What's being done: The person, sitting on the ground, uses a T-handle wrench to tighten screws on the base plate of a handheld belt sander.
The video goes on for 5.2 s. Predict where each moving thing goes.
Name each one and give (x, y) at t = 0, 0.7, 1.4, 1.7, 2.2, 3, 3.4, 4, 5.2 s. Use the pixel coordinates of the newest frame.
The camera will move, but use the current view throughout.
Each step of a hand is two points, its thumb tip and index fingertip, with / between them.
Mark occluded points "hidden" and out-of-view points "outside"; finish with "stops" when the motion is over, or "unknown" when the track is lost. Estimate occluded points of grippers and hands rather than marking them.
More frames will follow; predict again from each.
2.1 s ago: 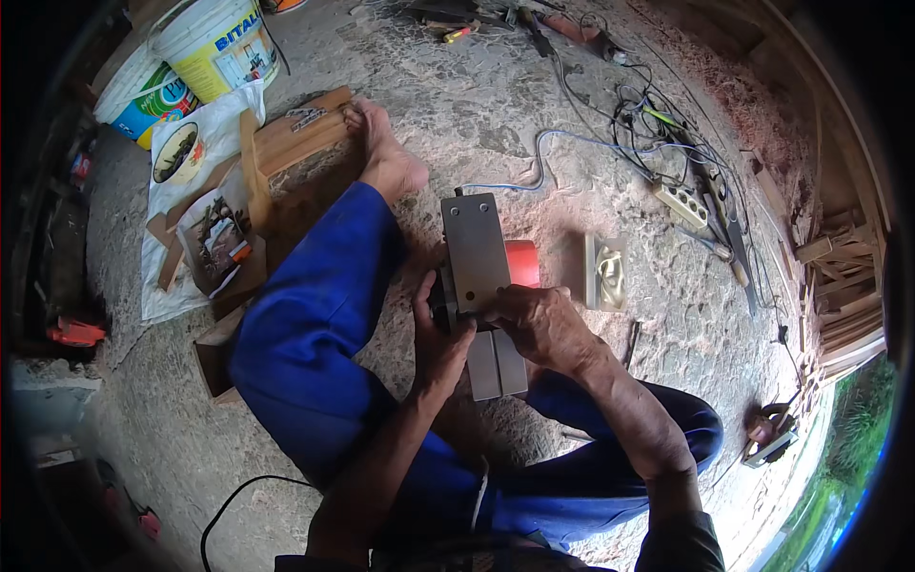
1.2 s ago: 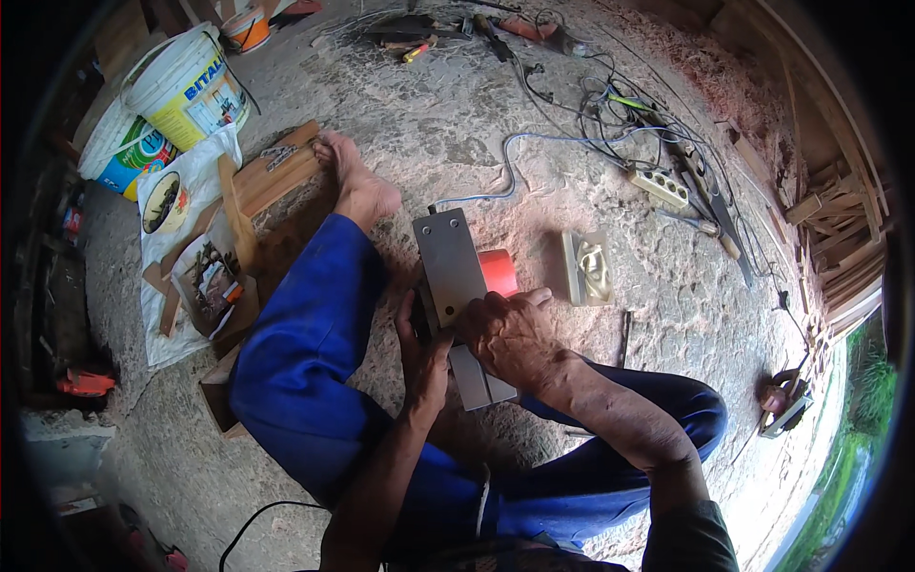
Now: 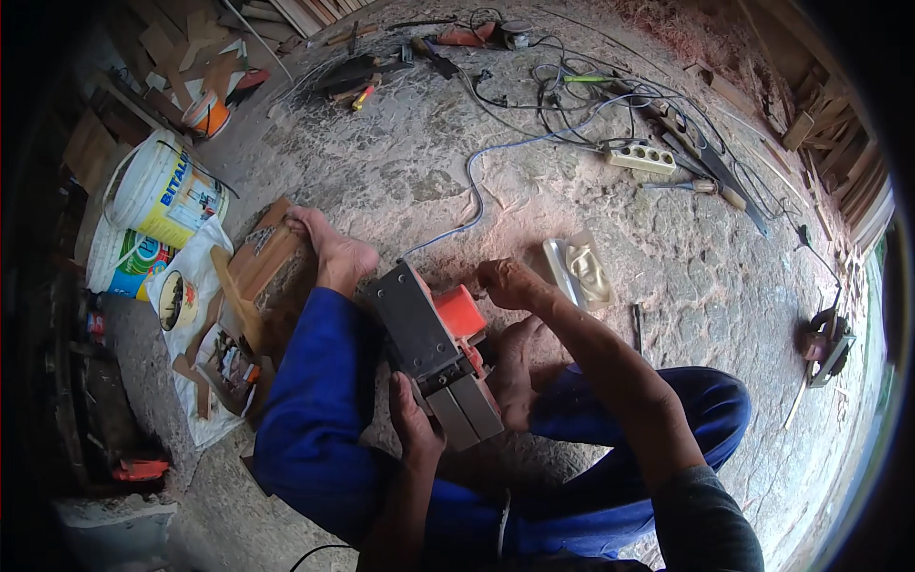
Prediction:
red power planer/sander with metal base plate: (433, 347) (440, 345) (456, 337) (462, 335) (457, 340) (457, 339) (456, 340) (459, 337) (382, 363)
left hand: (391, 377)/(412, 359) (396, 374)/(419, 355) (418, 364)/(428, 345) (423, 357)/(422, 334) (418, 362)/(416, 334) (418, 359)/(418, 334) (424, 359)/(417, 333) (455, 368)/(416, 332) (340, 394)/(386, 356)
right hand: (484, 283)/(480, 282) (506, 340)/(487, 327) (492, 359)/(481, 353) (516, 366)/(483, 348) (517, 362)/(487, 340) (515, 368)/(484, 347) (508, 354)/(488, 347) (514, 358)/(479, 344) (483, 233)/(476, 229)

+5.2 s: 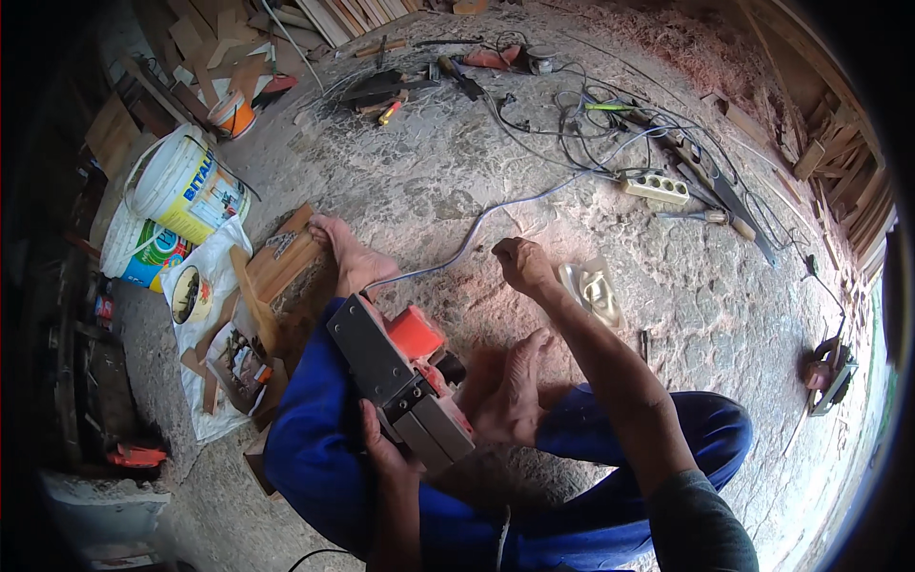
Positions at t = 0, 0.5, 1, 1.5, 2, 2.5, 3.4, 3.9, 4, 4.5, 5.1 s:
red power planer/sander with metal base plate: (397, 376) (452, 360) (468, 344) (472, 348) (469, 348) (467, 348) stops
left hand: (355, 403)/(401, 369) (419, 383)/(429, 364) (445, 372)/(446, 358) (447, 368)/(452, 354) (447, 368)/(448, 352) (441, 370)/(442, 350) (441, 371)/(429, 347) stops
right hand: (499, 255)/(493, 251) (493, 241)/(489, 233) (482, 388)/(469, 384) (489, 392)/(470, 386) (496, 394)/(473, 383) (482, 396)/(464, 375) (491, 391)/(463, 378) (495, 399)/(459, 378) (494, 394)/(457, 374) (480, 392)/(458, 378) (469, 387)/(456, 371)

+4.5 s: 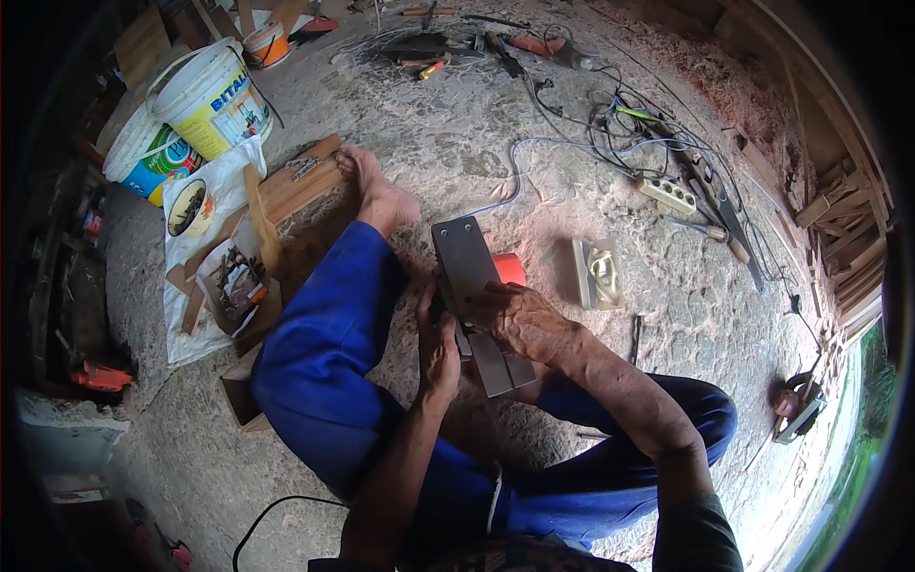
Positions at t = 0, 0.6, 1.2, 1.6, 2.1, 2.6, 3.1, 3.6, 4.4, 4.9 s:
red power planer/sander with metal base plate: (475, 286) (474, 287) (477, 303) (478, 302) (482, 301) (477, 303) stops
metal T-handle wrench: (635, 345) (635, 345) (635, 345) (635, 342) (682, 353) (729, 171) (564, 205) (534, 216) (493, 211) (505, 229)
left hand: (450, 312)/(433, 284) (450, 309)/(436, 284) (435, 308)/(431, 288) (428, 307)/(417, 282) (426, 306)/(425, 282) (438, 307)/(432, 282) stops
right hand: (487, 334)/(467, 318) (477, 328)/(467, 309) (586, 282)/(585, 271) (620, 384)/(619, 377) (647, 401)/(646, 394) (700, 182)/(693, 173) (518, 254)/(519, 254) (496, 270)/(496, 269) (458, 262)/(482, 260) (486, 290)/(484, 271)

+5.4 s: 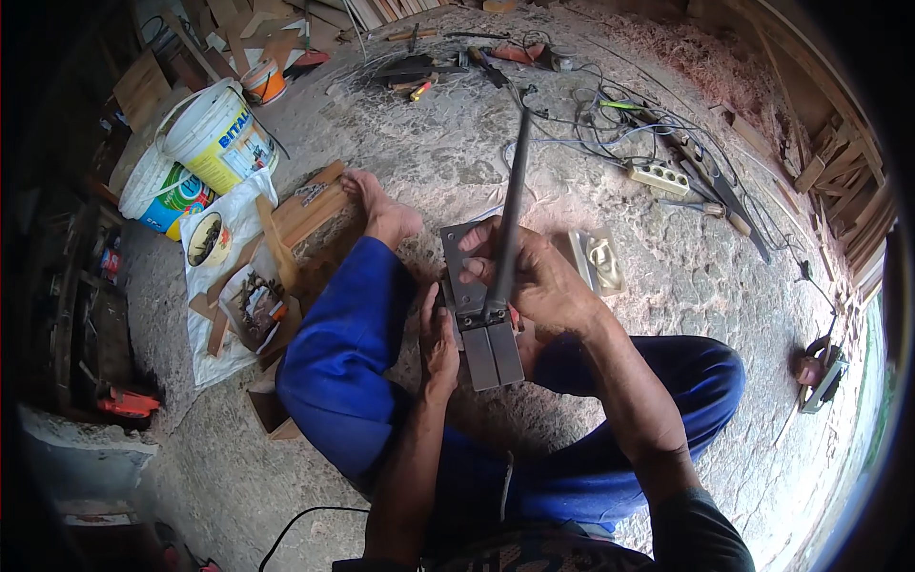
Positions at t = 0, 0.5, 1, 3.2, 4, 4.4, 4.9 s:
metal T-handle wrench: (509, 229) (510, 231) (522, 258) (492, 246) (487, 225) (489, 233) (525, 212)
left hand: (441, 309)/(437, 290) (442, 308)/(435, 288) (442, 308)/(439, 289) (464, 300)/(451, 278) (445, 311)/(440, 288) stops
right hand: (475, 268)/(465, 254) (466, 261)/(488, 255) (487, 296)/(480, 275) (474, 259)/(465, 245) (470, 273)/(471, 257) (464, 281)/(468, 262) (498, 249)/(505, 247)

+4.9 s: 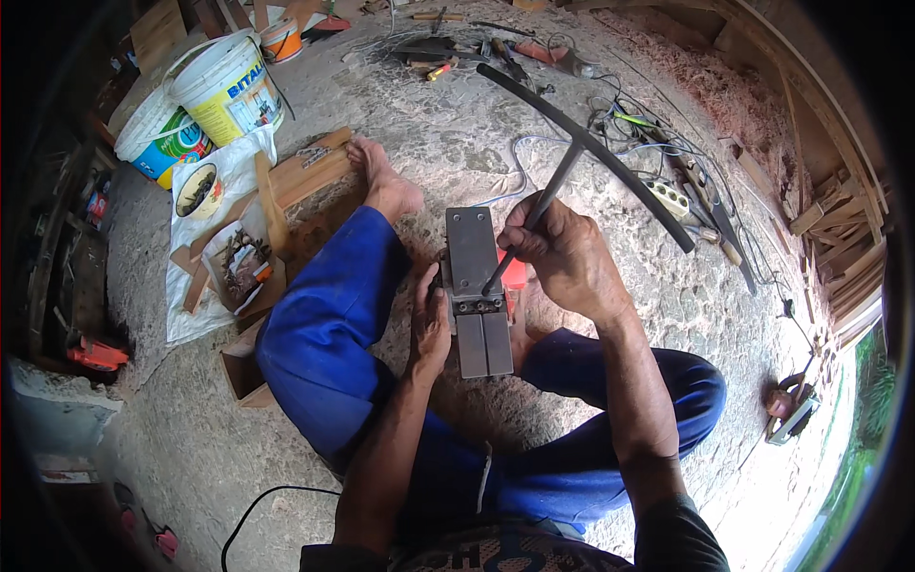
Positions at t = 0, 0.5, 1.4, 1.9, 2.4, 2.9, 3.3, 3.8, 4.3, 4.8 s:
metal T-handle wrench: (543, 203) (546, 211) (539, 207) (536, 218) (542, 221) (538, 213) (533, 212) (540, 212) (537, 205) (520, 278)
right hand: (511, 236)/(518, 235) (521, 243)/(524, 244) (506, 234)/(527, 236) (511, 248)/(508, 237) (507, 241)/(504, 235) (503, 245)/(510, 240) (505, 242)/(523, 241) (515, 228)/(523, 219) (545, 220)/(533, 195) (514, 304)/(512, 298)

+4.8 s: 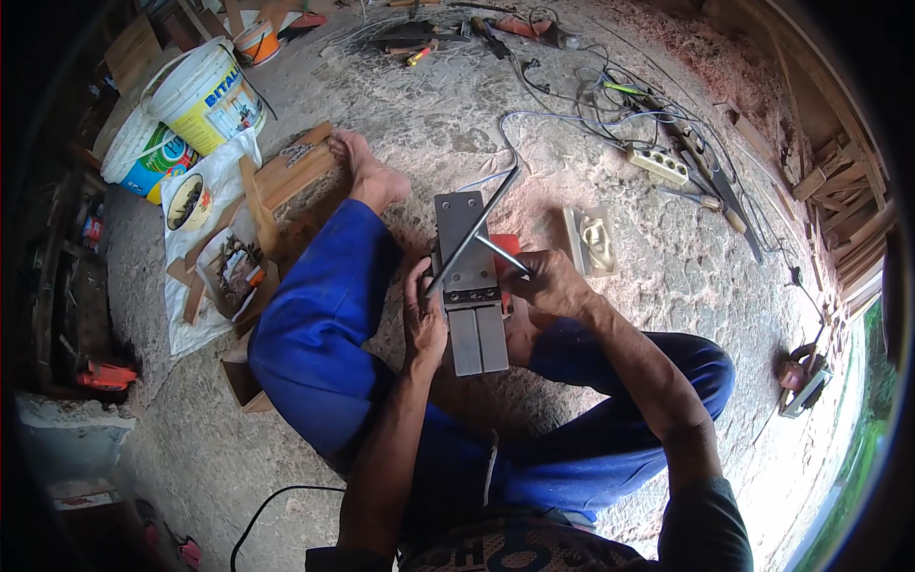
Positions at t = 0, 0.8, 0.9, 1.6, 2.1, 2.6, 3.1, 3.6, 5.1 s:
red power planer/sander with metal base plate: (470, 282) (471, 283) (472, 283) (472, 282) (471, 280) (476, 276) (474, 274) (472, 248) (491, 270)
metal T-handle wrench: (512, 260) (517, 243) (514, 246) (516, 251) (516, 238) (548, 242) (523, 218) hidden hidden
left hand: (431, 283)/(427, 263) (437, 293)/(426, 262) (437, 293)/(425, 262) (441, 290)/(436, 258) (432, 279)/(431, 260) (433, 272)/(433, 257) (437, 275)/(433, 251) (369, 220)/(398, 179) (383, 234)/(413, 229)
right hand: (508, 288)/(506, 282) (534, 265)/(493, 232) (535, 267)/(490, 234) (535, 270)/(490, 236) (517, 250)/(519, 247) (536, 231)/(536, 222) (505, 233)/(494, 228) (527, 179)/(510, 209) (543, 219)/(538, 231)

